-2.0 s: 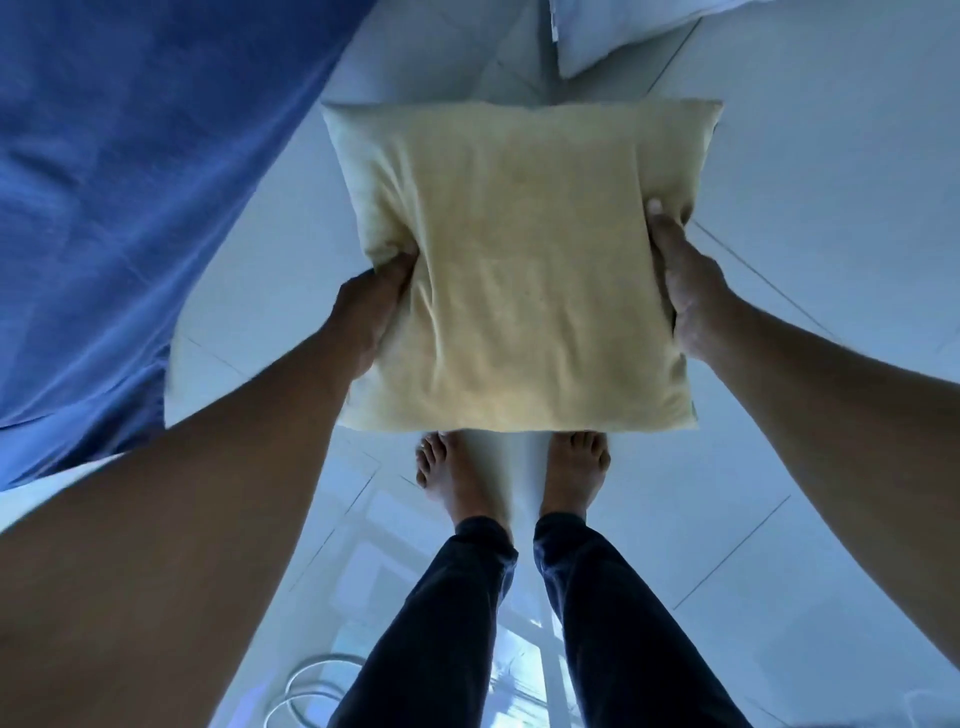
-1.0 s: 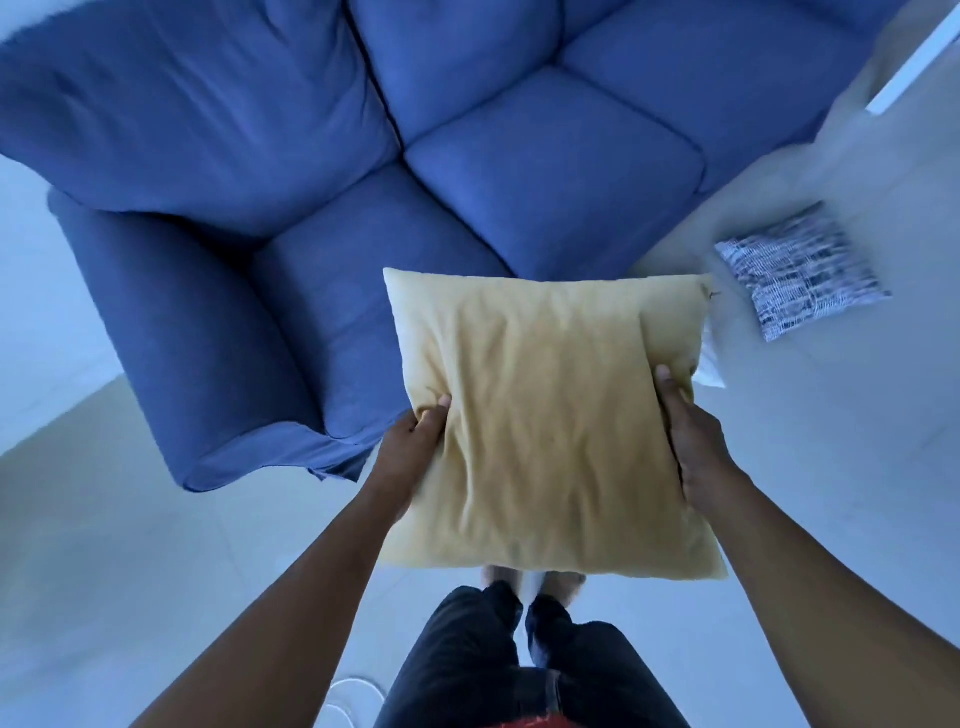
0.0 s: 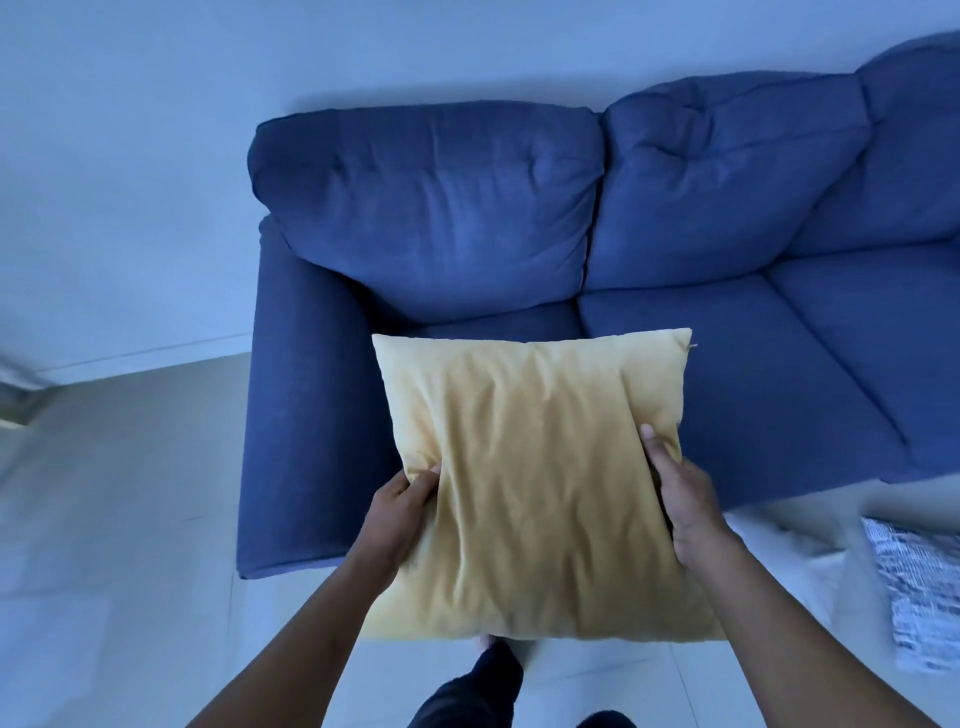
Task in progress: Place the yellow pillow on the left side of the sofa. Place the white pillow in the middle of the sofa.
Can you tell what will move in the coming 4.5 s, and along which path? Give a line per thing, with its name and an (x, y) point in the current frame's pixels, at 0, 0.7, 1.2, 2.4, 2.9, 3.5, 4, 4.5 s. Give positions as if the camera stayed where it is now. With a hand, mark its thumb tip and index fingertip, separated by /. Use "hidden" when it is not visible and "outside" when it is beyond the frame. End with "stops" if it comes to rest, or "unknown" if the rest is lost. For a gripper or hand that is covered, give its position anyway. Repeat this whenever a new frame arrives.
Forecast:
yellow pillow: (540, 488) (490, 320) (481, 307) (469, 302) (452, 302) stops
left hand: (440, 464)/(450, 465) (406, 326)/(406, 311) (414, 299)/(405, 283) (360, 248)/(355, 252) (460, 303)/(442, 296) (642, 384)/(623, 341) (874, 565)/(865, 503) (949, 606)/(923, 543)
right hand: (638, 423)/(624, 446) (566, 240)/(556, 249) (532, 252)/(541, 253) (568, 197)/(578, 208) (577, 270)/(592, 261) (729, 415)/(780, 392) outside outside

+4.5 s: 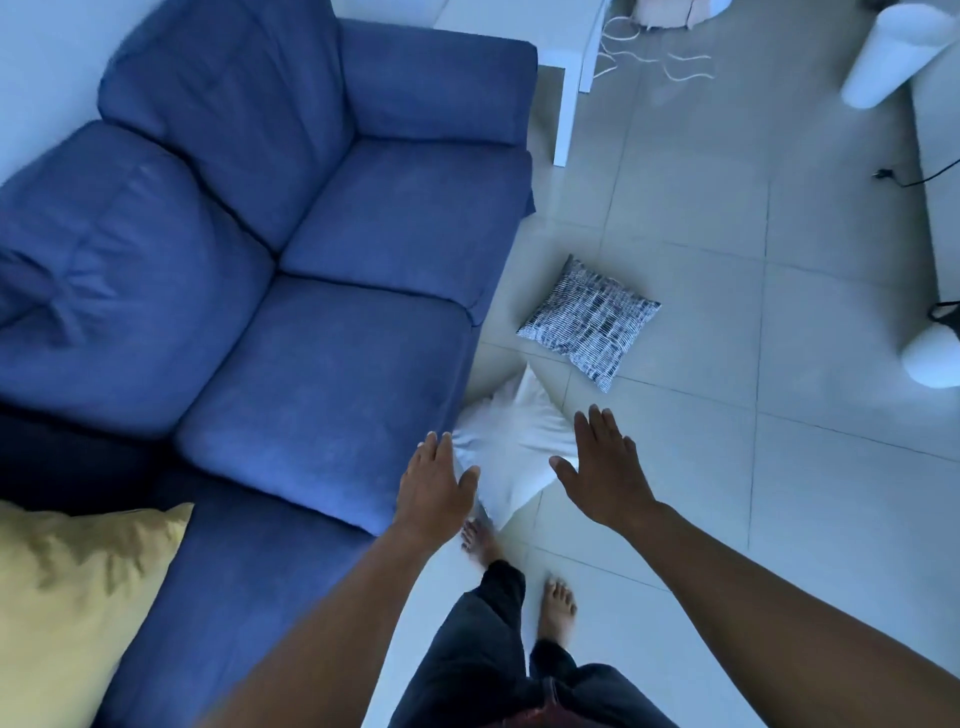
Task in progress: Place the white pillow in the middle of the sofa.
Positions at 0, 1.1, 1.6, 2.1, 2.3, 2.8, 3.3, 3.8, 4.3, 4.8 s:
white pillow: (513, 446) (513, 446) (522, 439) (552, 406) (547, 379) (505, 334) (387, 320) (280, 325) (239, 339) (226, 343)
left hand: (469, 465)/(438, 431) (483, 423)/(460, 441) (490, 424)/(481, 441) (510, 390)/(507, 397) (502, 355)/(495, 364) (436, 306)/(428, 318) (300, 318)/(293, 327) (170, 333)/(148, 338) (127, 345)/(114, 353) (106, 352)/(105, 368)
right hand: (557, 454)/(583, 414) (523, 409)/(540, 393) (531, 401)/(554, 404) (572, 350)/(588, 371) (579, 316)/(596, 339) (543, 257)/(556, 275) (378, 214)/(397, 227) (240, 229)/(265, 230) (202, 246)/(205, 240) (194, 242)/(207, 243)

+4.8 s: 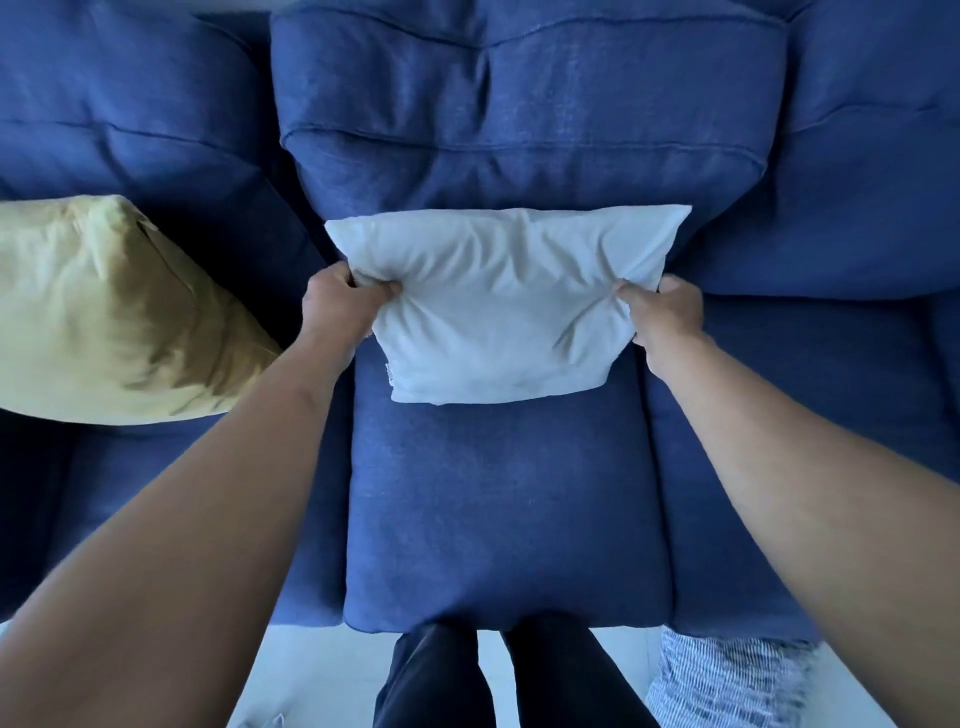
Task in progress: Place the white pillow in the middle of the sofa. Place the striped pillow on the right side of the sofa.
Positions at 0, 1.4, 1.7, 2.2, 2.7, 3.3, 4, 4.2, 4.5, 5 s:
white pillow: (506, 303) (481, 276) stops
striped black-and-white pillow: (732, 683) (732, 683) (732, 683) (732, 683) (732, 683) (732, 683) (714, 673) (716, 675) outside outside
left hand: (396, 288)/(380, 288) (408, 375)/(417, 403) (588, 468)/(574, 410) outside/(871, 689) outside outside (779, 664)/(758, 637) (782, 680)/(762, 666) (845, 726)/(829, 711) outside
right hand: (616, 282)/(622, 292) (696, 358)/(678, 387) (730, 504)/(770, 477) outside outside outside outside outside outside outside

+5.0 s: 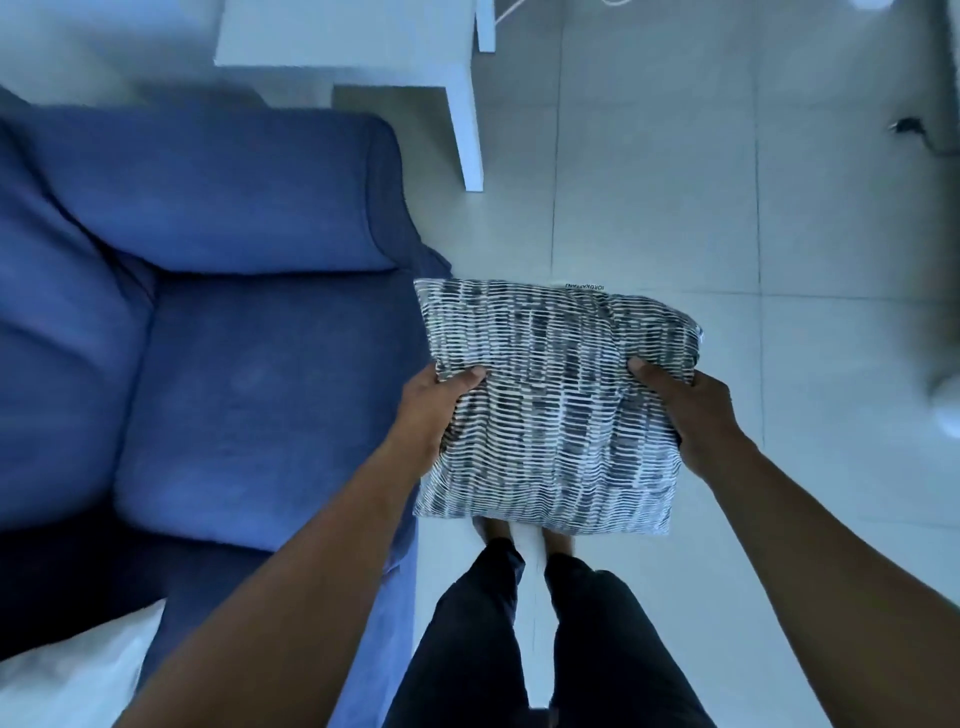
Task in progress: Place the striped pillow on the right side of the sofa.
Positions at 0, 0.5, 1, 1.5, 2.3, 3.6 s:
striped black-and-white pillow: (555, 405) (463, 414) (280, 405) (94, 351) (23, 357) (11, 360)
left hand: (481, 378)/(476, 371) (345, 458)/(329, 432) (155, 503)/(141, 486) outside outside outside
right hand: (627, 367)/(634, 366) (532, 348)/(545, 333) (275, 309)/(297, 277) (38, 233)/(53, 215) outside outside

